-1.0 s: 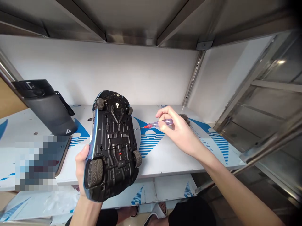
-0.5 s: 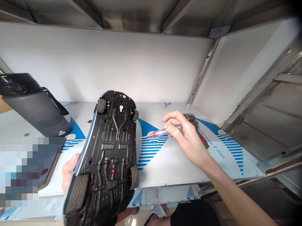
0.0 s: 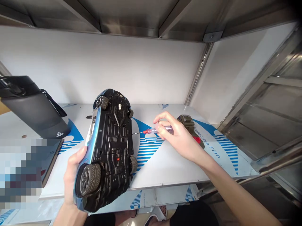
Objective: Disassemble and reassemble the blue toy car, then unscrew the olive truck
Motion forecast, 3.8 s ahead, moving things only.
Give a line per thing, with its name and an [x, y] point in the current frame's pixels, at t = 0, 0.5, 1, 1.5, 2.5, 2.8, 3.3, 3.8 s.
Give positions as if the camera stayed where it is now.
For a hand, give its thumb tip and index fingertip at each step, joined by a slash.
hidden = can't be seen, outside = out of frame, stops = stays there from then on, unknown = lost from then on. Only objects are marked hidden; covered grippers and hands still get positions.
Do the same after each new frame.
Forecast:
purple and red screwdriver: [153, 131] [149, 128] stops
left hand: [85, 147]/[94, 140] [82, 148]/[86, 146] unknown
right hand: [156, 126]/[156, 127] [153, 118]/[152, 122] [150, 122]/[151, 124] [150, 127]/[151, 121] [149, 122]/[149, 120] [150, 122]/[152, 123] stops

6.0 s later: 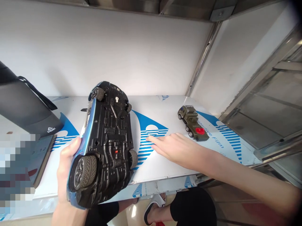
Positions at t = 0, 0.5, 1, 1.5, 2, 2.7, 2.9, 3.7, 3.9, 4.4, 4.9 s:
purple and red screwdriver: hidden hidden hidden [142, 111] [123, 114] [118, 107] [114, 104] [116, 99] [118, 99] [118, 98] [116, 98]
left hand: [81, 140]/[84, 144] [84, 140]/[88, 139] [86, 137]/[96, 133] [86, 139]/[97, 137] [86, 139]/[105, 133] [87, 141]/[107, 137] [86, 142]/[106, 137] [86, 141]/[111, 135] [86, 140]/[110, 136] [85, 141]/[98, 136] [86, 142]/[100, 137]
right hand: [165, 145]/[159, 149] [161, 148]/[142, 143] [159, 143]/[153, 140] [146, 107]/[151, 114] [125, 108]/[131, 115] [119, 93]/[126, 107] [115, 94]/[117, 100] [119, 89]/[115, 81] [119, 77]/[119, 83] [113, 79]/[118, 89] [114, 82]/[119, 91]

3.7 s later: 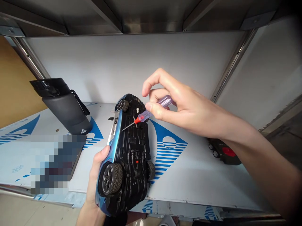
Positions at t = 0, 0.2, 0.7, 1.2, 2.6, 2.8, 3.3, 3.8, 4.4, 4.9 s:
left hand: [111, 148]/[130, 144] [111, 147]/[129, 144] [110, 147]/[120, 144] [110, 148]/[121, 144] [113, 145]/[126, 141] [112, 147]/[125, 144] [112, 146]/[125, 143] [112, 146]/[124, 143] [111, 145]/[123, 141] [115, 142]/[127, 139]
right hand: [147, 108]/[144, 101] [148, 97]/[147, 102] [144, 99]/[146, 107] [144, 102]/[146, 108] [148, 112]/[144, 105] [144, 109]/[145, 107] [146, 116]/[142, 106] [144, 110]/[143, 109] [145, 113]/[148, 115] [148, 114]/[147, 114]

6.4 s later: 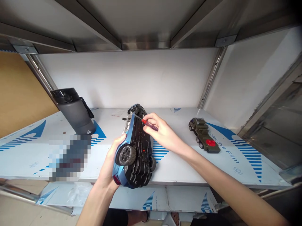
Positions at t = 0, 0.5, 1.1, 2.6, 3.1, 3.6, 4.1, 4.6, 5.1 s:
right hand: [143, 127]/[143, 124] [137, 126]/[138, 130] [136, 127]/[138, 131] [148, 124]/[146, 124] [148, 124]/[146, 124] [146, 118]/[142, 109] [150, 114]/[148, 109] [152, 110]/[150, 115] [152, 117]/[152, 119]

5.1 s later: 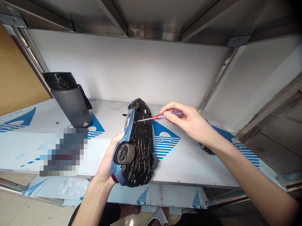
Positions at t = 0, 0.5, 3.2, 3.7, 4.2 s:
blue toy car: [135, 144] [135, 143] hidden [118, 157] [120, 151]
purple and red screwdriver: [160, 117] [165, 118] hidden hidden outside

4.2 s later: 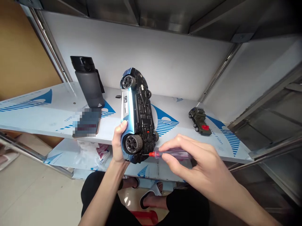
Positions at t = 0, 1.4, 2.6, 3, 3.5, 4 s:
blue toy car: [138, 117] [128, 103] [126, 107] stops
purple and red screwdriver: [163, 154] [153, 120] [152, 123] stops
left hand: [124, 119]/[136, 117] [122, 103]/[128, 102] [119, 107]/[124, 106] stops
right hand: [165, 157]/[162, 157] [156, 115]/[154, 116] [152, 119]/[151, 118] [152, 123]/[150, 121] [153, 123]/[151, 122] [155, 116]/[151, 123]

